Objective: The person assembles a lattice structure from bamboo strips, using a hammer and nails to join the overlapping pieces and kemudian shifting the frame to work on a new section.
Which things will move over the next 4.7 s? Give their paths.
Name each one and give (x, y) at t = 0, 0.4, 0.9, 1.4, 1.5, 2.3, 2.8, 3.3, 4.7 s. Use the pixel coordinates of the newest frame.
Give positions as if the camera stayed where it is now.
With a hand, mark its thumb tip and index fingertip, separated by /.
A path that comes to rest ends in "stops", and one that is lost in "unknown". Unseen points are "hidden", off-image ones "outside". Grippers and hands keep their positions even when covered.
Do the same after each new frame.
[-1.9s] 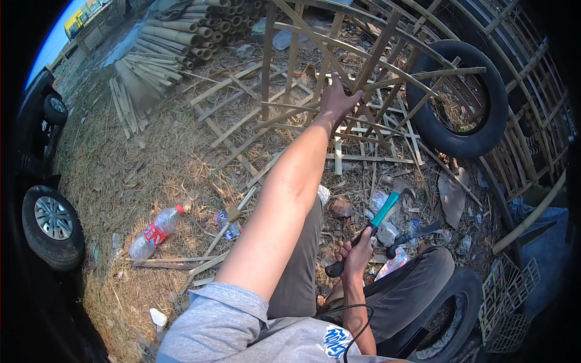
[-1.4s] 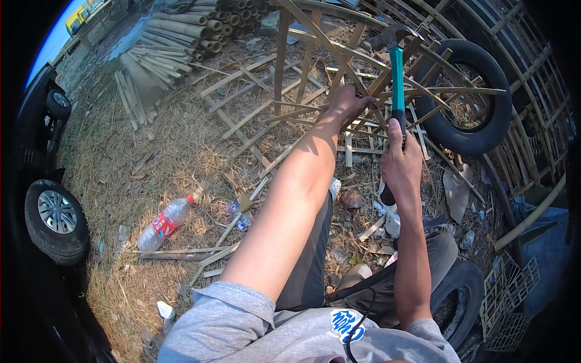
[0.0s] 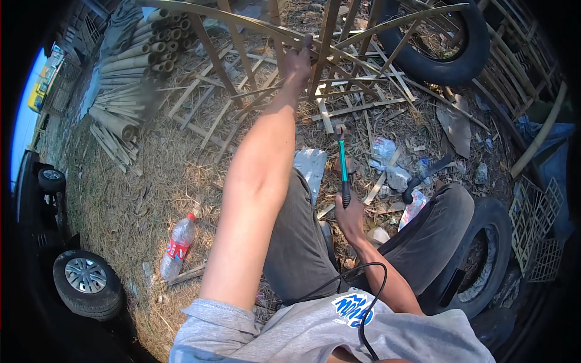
hammer with green and black handle: (344, 174) (335, 185) stops
thin flexible bamboo strip: (327, 48) (320, 50) (309, 43) (316, 33) (303, 37) (314, 36) (311, 36) (325, 27) (328, 34)
left hand: (311, 36)/(308, 54) (298, 38)/(302, 55) (303, 36)/(309, 56) (273, 41)/(264, 72) (209, 45)/(209, 73) (214, 46)/(205, 51) (213, 47)/(203, 50) (217, 48)/(208, 49) (201, 48)/(216, 51)
right hand: (339, 193)/(345, 198) (367, 77)/(354, 91) (367, 54)/(362, 57) (394, 38)/(387, 42) (385, 37)/(379, 42) (398, 37)/(405, 49) (396, 32)/(396, 40) (399, 38)/(399, 41) (428, 40)/(429, 40)

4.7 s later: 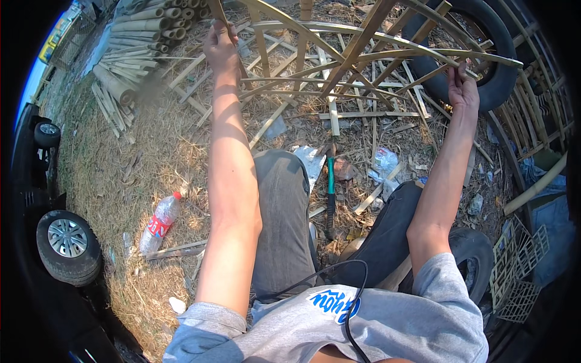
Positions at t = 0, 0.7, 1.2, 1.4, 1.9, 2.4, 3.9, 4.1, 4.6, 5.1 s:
bamboo lattice frame: (345, 63) (338, 69) (336, 61) (334, 60) (366, 64) (345, 69) (336, 54) (344, 54) (350, 69) (322, 57)
thin flexible bamboo strip: (359, 32) (399, 59) (462, 135) (453, 124) (412, 111) (433, 124) (428, 85) (434, 75) (435, 77) (451, 76)
left hand: (219, 20)/(235, 27) (208, 27)/(224, 33) (229, 29)/(235, 27) (209, 18)/(211, 21) (410, 85)/(404, 59) (392, 83)/(392, 56) (395, 50)/(381, 41) (395, 61)/(383, 54) outside/(357, 25) outside
right hand: (462, 65)/(462, 65) (481, 95)/(480, 97) (506, 132)/(502, 134) (485, 92)/(478, 92) (424, 67)/(413, 58) (470, 89)/(461, 90) (463, 142)/(463, 142) (465, 138)/(464, 137) (467, 126)/(466, 129) (476, 132)/(476, 132)

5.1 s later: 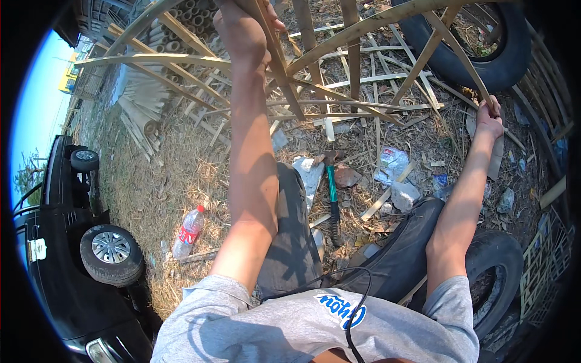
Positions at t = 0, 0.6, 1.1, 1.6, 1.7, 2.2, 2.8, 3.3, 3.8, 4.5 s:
bamboo lattice frame: (281, 74) (303, 102) (309, 108) (307, 109) (297, 110) (277, 114) (284, 109) (281, 108) stops
thin flexible bamboo strip: (459, 53) (448, 63) (459, 68) (410, 107) (402, 106) (398, 126) (437, 141) (391, 145) (442, 131) (443, 121)
left hand: (208, 8)/(259, 9) (267, 3)/(306, 31) (326, 13)/(319, 49) (321, 9)/(316, 36) (309, 4)/(308, 38) (254, 8)/(269, 38) (244, 19)/(275, 15) (273, 30)/(274, 31) (279, 38)/(259, 27) (273, 35)/(254, 35)
right hand: (499, 115)/(498, 115) (491, 133)/(489, 134) (492, 119)/(487, 115) (436, 99)/(426, 101) (425, 111)/(419, 114) (415, 138)/(413, 140) (407, 106)/(434, 134) (361, 124)/(386, 140) (421, 119)/(440, 141) (417, 102)/(438, 125)

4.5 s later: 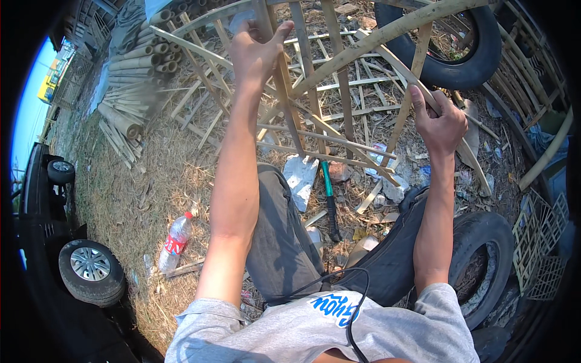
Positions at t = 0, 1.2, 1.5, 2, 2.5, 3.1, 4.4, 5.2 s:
bamboo lattice frame: (287, 96) (304, 94) (319, 91) (317, 88) (313, 83) (309, 90) (289, 71) (299, 63)
thin flexible bamboo strip: (434, 103) (444, 79) (432, 81) (434, 72) (436, 68) (457, 92) (420, 104) (417, 102)
left hand: (290, 29)/(268, 29) (357, 36)/(300, 29) (370, 38)/(318, 30) (367, 37)/(315, 28) (355, 25)/(313, 24) (345, 4)/(302, 6) (353, 33)/(344, 36) (339, 31)/(345, 51)
right hand: (413, 88)/(429, 109) (447, 67)/(447, 79) (434, 68)/(432, 84) (436, 59)/(434, 75) (439, 54)/(436, 71) (447, 72)/(447, 85) (421, 98)/(421, 106) (420, 96)/(421, 107)

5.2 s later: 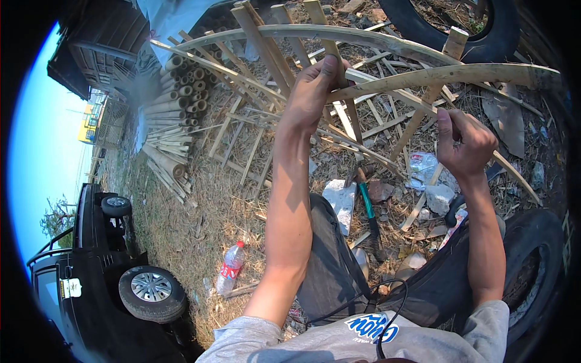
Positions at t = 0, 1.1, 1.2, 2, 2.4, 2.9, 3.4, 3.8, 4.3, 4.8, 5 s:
bamboo lattice frame: (300, 102) (305, 103) (304, 103) (297, 105) (302, 104) (310, 95) (301, 100) (302, 99) (304, 97) (299, 100) (301, 100)
thin flexible bamboo strip: (440, 115) (442, 101) (440, 101) (463, 105) (463, 98) (529, 118) (421, 86) (412, 113) (417, 108) (409, 101) (383, 88)
left hand: (329, 54)/(349, 69) (346, 50)/(364, 67) (345, 50)/(363, 67) (350, 48)/(360, 59) (303, 59)/(290, 57) (317, 52)/(310, 52) (293, 61)/(296, 57) (316, 73)/(294, 57) (323, 79)/(292, 55) (326, 70)/(291, 53) (322, 65)/(288, 54)
right hand: (441, 108)/(446, 119) (508, 124)/(504, 149) (507, 123)/(504, 146) (508, 131)/(508, 156) (515, 133)/(516, 162) (548, 158)/(542, 189) (457, 107)/(472, 138) (454, 140)/(471, 159) (448, 133)/(473, 139) (442, 125)/(464, 130) (421, 117)/(441, 122)

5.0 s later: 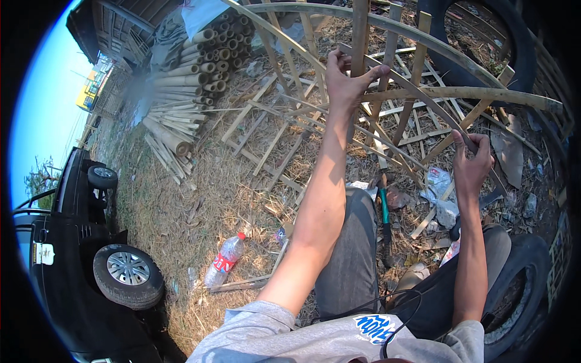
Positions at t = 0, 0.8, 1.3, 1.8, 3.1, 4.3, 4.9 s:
bamboo lattice frame: (354, 96) (353, 98) (353, 97) (355, 97) (352, 105) (384, 113) (378, 119)
thin flexible bamboo strip: (430, 103) (414, 93) (412, 88) (413, 86) (409, 94) (446, 83) (413, 82)
left hand: (386, 70)/(349, 52) (362, 54)/(346, 55) (315, 61)/(311, 61) (332, 70)/(317, 67) (305, 68)/(315, 67) (340, 50)/(347, 69) (330, 60)/(340, 73)
right hand: (455, 133)/(468, 141) (472, 160)/(478, 179) (472, 150)/(481, 164) (479, 148)/(489, 164) (486, 154)/(495, 170) (515, 137)/(512, 149) (485, 120)/(485, 136)

